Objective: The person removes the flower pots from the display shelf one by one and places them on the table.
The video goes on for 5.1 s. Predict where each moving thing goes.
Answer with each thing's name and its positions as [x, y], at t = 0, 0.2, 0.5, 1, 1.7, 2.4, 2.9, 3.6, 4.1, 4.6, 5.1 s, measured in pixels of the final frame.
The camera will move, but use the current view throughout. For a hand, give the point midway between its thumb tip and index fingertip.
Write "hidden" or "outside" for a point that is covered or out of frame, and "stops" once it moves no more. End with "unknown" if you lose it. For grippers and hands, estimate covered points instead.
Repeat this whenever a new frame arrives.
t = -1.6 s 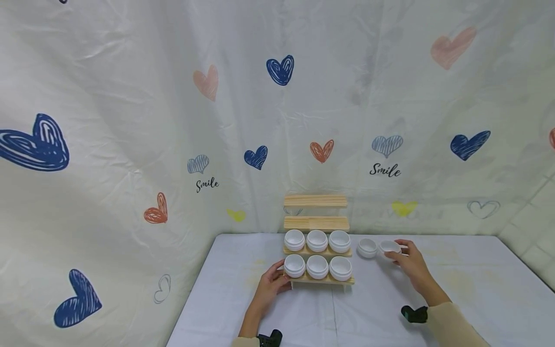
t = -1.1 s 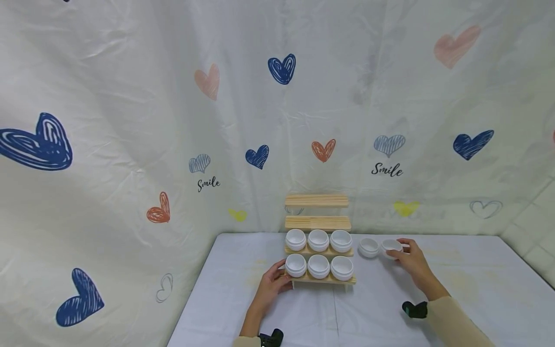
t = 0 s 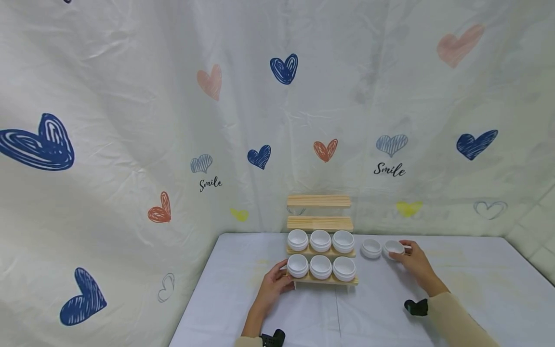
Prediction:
right hand: [404, 248] [404, 248] [404, 247] [403, 247] [403, 247] [404, 248] [413, 248] [384, 237] [366, 236] [357, 236] [352, 239]

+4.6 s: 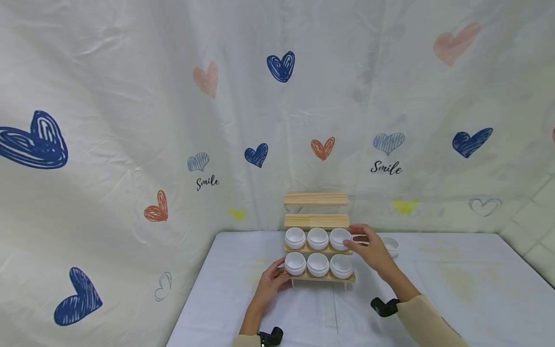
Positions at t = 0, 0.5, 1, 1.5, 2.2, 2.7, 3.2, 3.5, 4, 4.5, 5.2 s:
small white ceramic flower pot: [340, 239] [341, 239] [341, 239] [341, 240] [342, 239] [342, 240] [343, 240] [344, 240] [345, 241] [347, 242] [354, 245]
right hand: [354, 234] [349, 237] [349, 237] [349, 238] [350, 239] [350, 239] [351, 240] [351, 241] [353, 241] [357, 241] [363, 245]

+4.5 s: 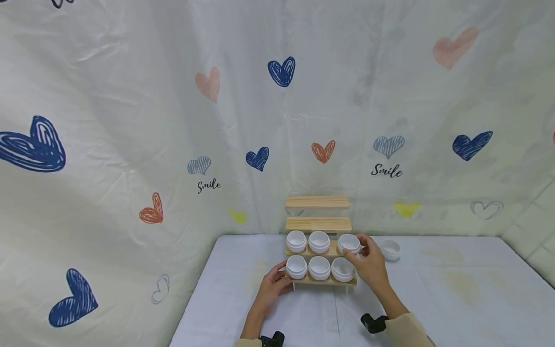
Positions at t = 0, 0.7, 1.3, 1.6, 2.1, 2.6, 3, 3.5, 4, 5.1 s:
small white ceramic flower pot: [349, 245] [355, 248] [358, 250] [360, 251] [366, 252] [371, 261] [374, 265] stops
right hand: [358, 244] [364, 248] [368, 250] [369, 250] [374, 252] [380, 261] [384, 264] stops

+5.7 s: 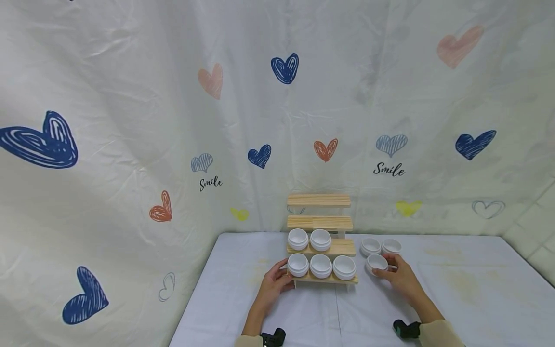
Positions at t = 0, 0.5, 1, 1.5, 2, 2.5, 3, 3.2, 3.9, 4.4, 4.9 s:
right hand: [386, 263] [387, 263] [387, 262] [387, 262] [387, 262] [391, 251] [353, 239] [343, 238] [330, 238] stops

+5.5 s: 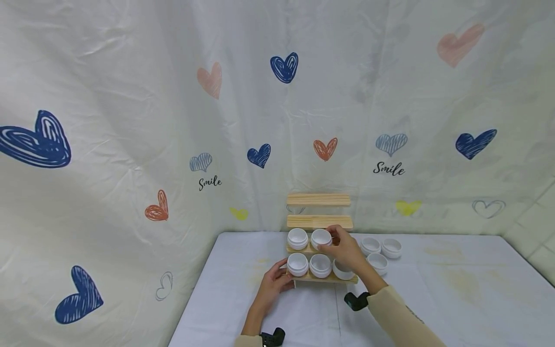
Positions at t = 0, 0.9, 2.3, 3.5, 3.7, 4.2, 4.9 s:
small white ceramic flower pot: [321, 240] [322, 240] [330, 239] [348, 244] [351, 247] [356, 250] [366, 252]
right hand: [330, 240] [330, 240] [338, 238] [355, 244] [358, 246] [364, 250] [374, 252]

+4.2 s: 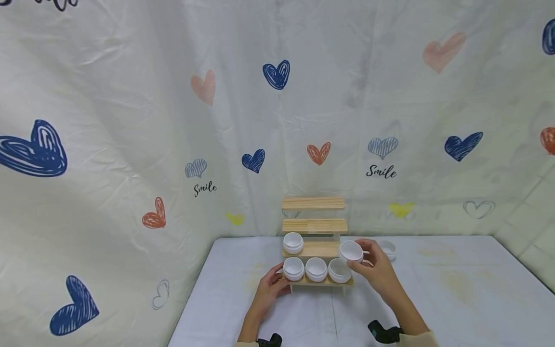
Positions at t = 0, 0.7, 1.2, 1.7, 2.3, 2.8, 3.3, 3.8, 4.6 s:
small white ceramic flower pot: [351, 253] [361, 254] [365, 257] [373, 257] [386, 258] [393, 260] [399, 264] [401, 268] [399, 271]
right hand: [359, 252] [369, 254] [373, 257] [381, 256] [394, 257] [402, 260] [408, 264] [412, 267] [410, 271]

